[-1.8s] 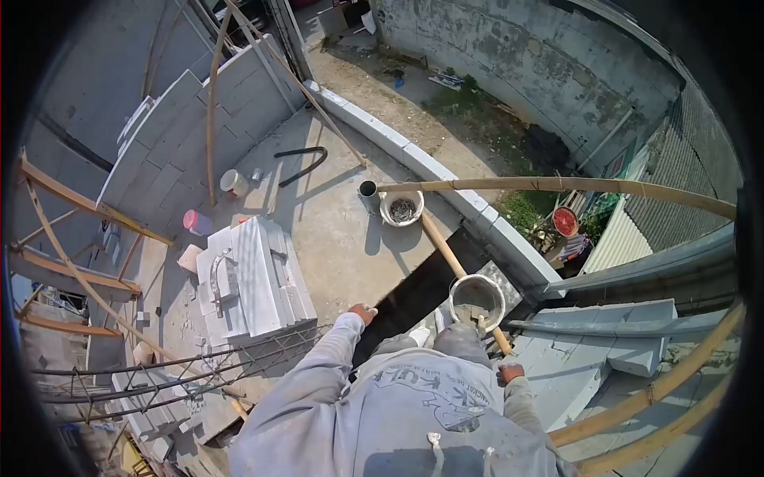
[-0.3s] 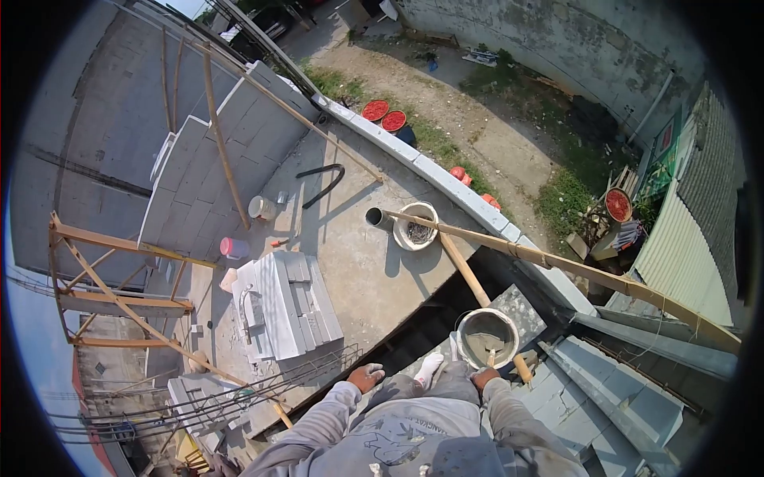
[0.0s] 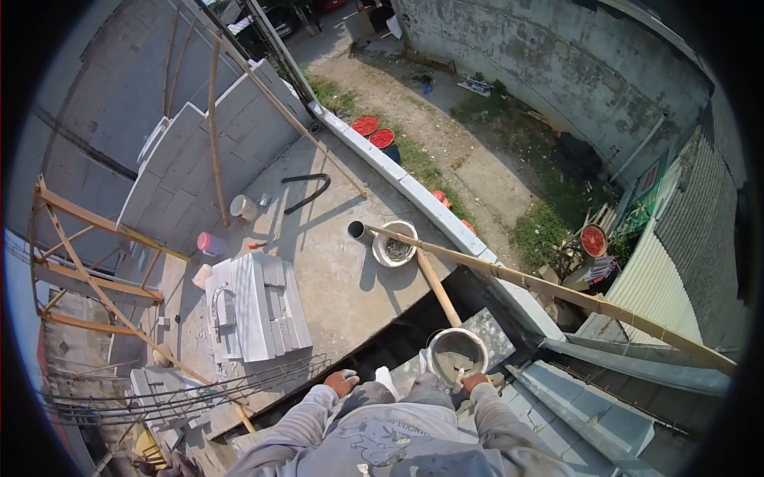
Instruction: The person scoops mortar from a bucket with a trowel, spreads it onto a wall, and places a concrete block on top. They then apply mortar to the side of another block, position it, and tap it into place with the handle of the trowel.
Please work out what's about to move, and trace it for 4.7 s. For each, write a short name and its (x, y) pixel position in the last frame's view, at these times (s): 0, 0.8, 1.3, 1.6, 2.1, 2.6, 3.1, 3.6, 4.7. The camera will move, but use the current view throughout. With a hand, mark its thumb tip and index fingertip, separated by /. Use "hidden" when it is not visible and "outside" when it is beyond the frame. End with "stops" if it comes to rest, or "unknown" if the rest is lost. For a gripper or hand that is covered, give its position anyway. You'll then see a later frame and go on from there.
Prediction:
left hand: (357, 379)/(353, 375) (341, 381)/(340, 378) (309, 402)/(312, 402) (303, 411)/(305, 410) (307, 421)/(306, 420) (316, 436)/(319, 434) (352, 471)/(354, 470) (336, 441)/(337, 439) (325, 424)/(328, 423)
right hand: (461, 383)/(466, 382) (445, 360)/(454, 364) (400, 387)/(413, 381) (398, 401)/(408, 396) (378, 396)/(386, 392) (374, 374)/(380, 367) (396, 362)/(406, 355) (396, 368)/(404, 361) (414, 392)/(422, 383)

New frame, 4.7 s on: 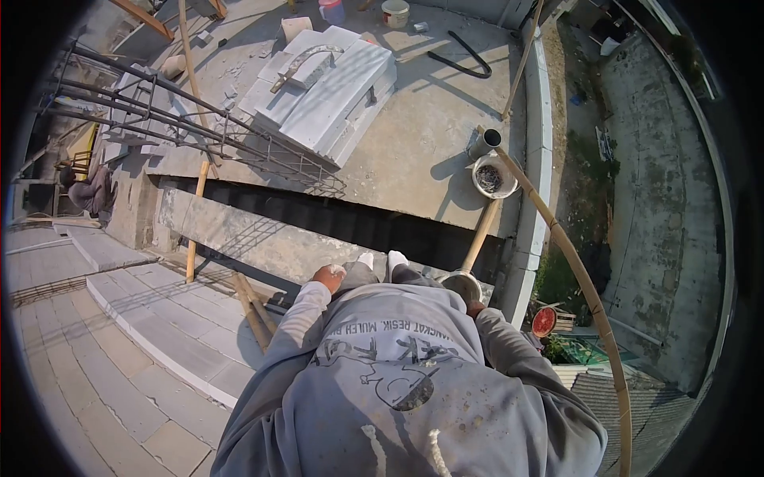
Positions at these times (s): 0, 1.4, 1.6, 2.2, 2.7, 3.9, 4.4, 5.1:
left hand: (344, 274)/(343, 274) (265, 316)/(271, 319) (280, 331)/(286, 329) (256, 335)/(262, 332) (279, 345)/(285, 340) (348, 331)/(351, 332) (312, 357)/(315, 352) (287, 347)/(292, 342)
right hand: (458, 317)/(464, 314) (311, 226)/(314, 224) (285, 234)/(289, 228) (217, 249)/(223, 241) (211, 273)/(214, 265) (243, 302)/(242, 293) (237, 272)/(239, 264) (228, 261)/(233, 257)

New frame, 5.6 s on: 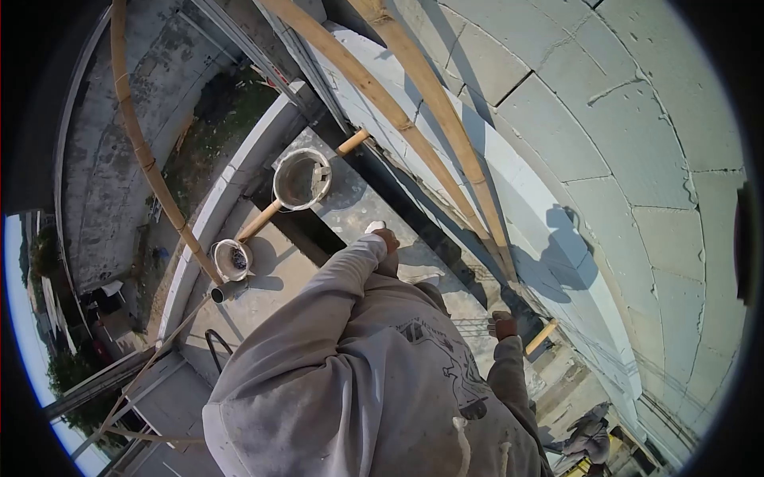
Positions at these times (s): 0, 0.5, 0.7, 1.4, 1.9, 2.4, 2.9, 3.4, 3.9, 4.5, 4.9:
left hand: (389, 245)/(390, 243) (341, 220)/(341, 220) (335, 220)/(335, 219) (329, 219)/(327, 218) (329, 220)/(327, 223) (321, 222)/(319, 226) (323, 230)/(322, 233) (350, 216)/(349, 219) (322, 233)/(321, 237) (281, 207)/(282, 221) (286, 187)/(294, 191)
right hand: (494, 316)/(491, 314) (459, 283)/(457, 283) (473, 275)/(471, 274) (459, 259)/(457, 260) (452, 245)/(452, 247) (448, 235)/(456, 238) (442, 220)/(447, 222) (463, 238)/(468, 240) (453, 226)/(459, 224) (475, 262)/(476, 266) (447, 265)/(449, 266)

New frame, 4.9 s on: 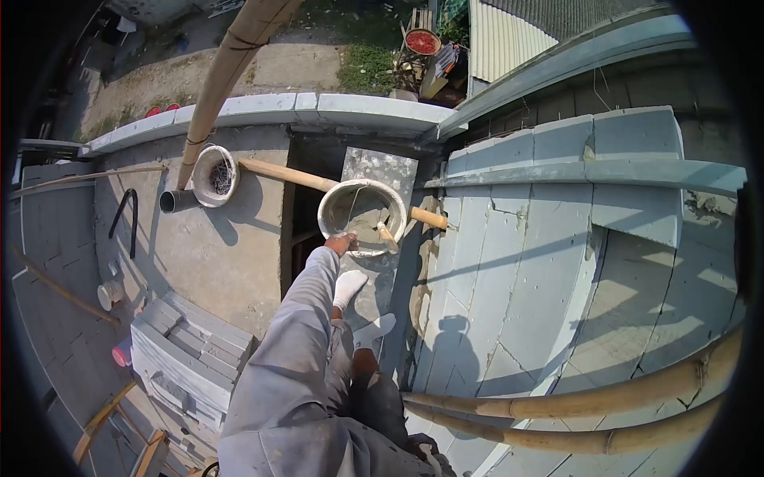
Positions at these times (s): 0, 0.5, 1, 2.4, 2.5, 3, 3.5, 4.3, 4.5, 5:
mortar bucket with wire handle: (362, 217) (380, 292) (398, 380) outside outside outside outside outside stops
wooden-handled trowel: (382, 230) (366, 285) hidden outside outside outside outside outside outside outside
left hand: (353, 234)/(353, 242) (374, 280)/(368, 289) (383, 369)/(375, 362) outside outside outside outside outside outside outside
right hand: (408, 443)/(407, 440) (388, 423)/(385, 418) (374, 433)/(372, 427) outside outside outside outside outside outside outside

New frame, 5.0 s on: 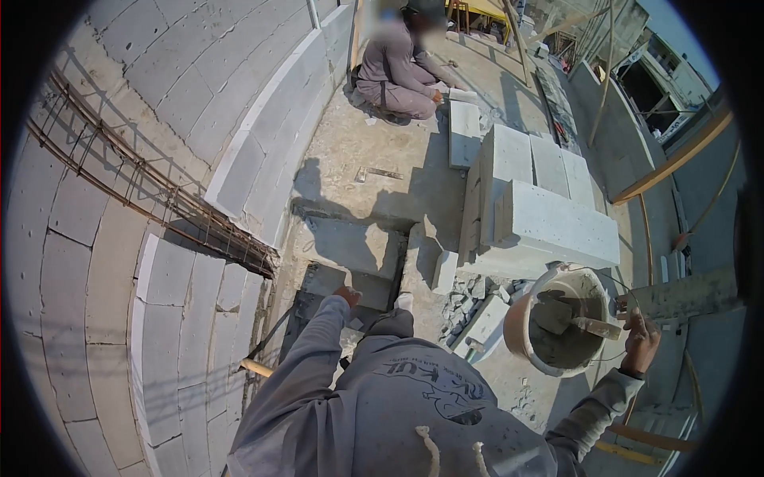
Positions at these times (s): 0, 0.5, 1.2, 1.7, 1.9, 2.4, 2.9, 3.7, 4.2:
mortar bucket with wire handle: (561, 321) (589, 192) (544, 85) (530, 102) (533, 110) (540, 126) (539, 135) stops
wooden-handled trowel: (573, 321) (595, 187) (551, 84) (538, 102) (543, 112) (554, 125) (531, 137) (522, 132) (521, 138)
left hand: (360, 298)/(354, 297) (335, 236)/(332, 239) (365, 139)/(363, 145) (445, 103)/(439, 108) (440, 102)/(433, 106) (485, 108)/(478, 114) (515, 120)/(508, 124) (520, 121)/(513, 122) (525, 116)/(513, 122)
right hand: (635, 316)/(632, 317) (670, 163)/(668, 176) (574, 87)/(581, 95) (563, 101)/(567, 109) (568, 106)/(570, 114) (552, 129)/(556, 126) (536, 141)/(537, 145) (525, 141)/(525, 144) (533, 149)/(533, 153)

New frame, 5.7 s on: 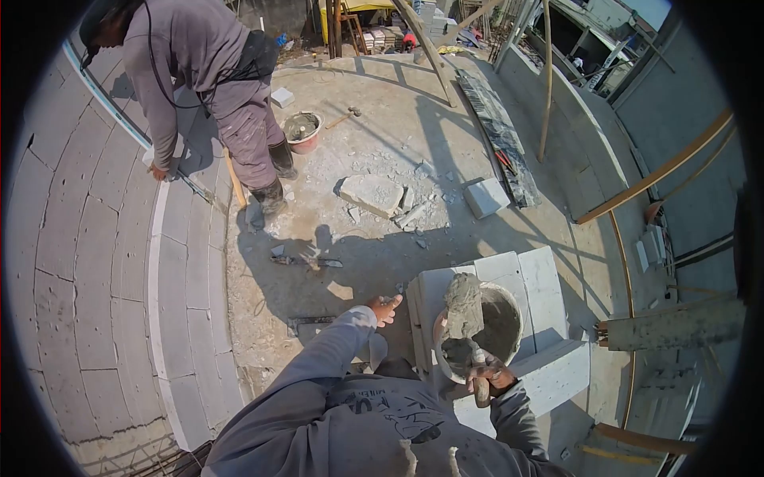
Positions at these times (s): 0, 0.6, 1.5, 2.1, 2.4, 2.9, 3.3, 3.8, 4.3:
wooden-handled trowel: (467, 322) (236, 279) (157, 245) (170, 192) (180, 205) (174, 233) (167, 194) (156, 211) (154, 246)
left hand: (401, 297)/(393, 309) (218, 319)/(226, 321) (49, 325)/(38, 325) (50, 351)/(49, 368) (51, 363)/(51, 380) (50, 340)/(46, 354) (49, 329)/(44, 343) (50, 338)/(43, 350) (52, 341)/(43, 350)
right hand: (475, 371)/(470, 363) (259, 323)/(258, 318) (162, 264)/(164, 265) (176, 211)/(181, 203) (186, 220)/(189, 213) (182, 242)/(184, 235) (175, 198)/(181, 190) (167, 207)/(171, 202) (165, 245)/(169, 243)

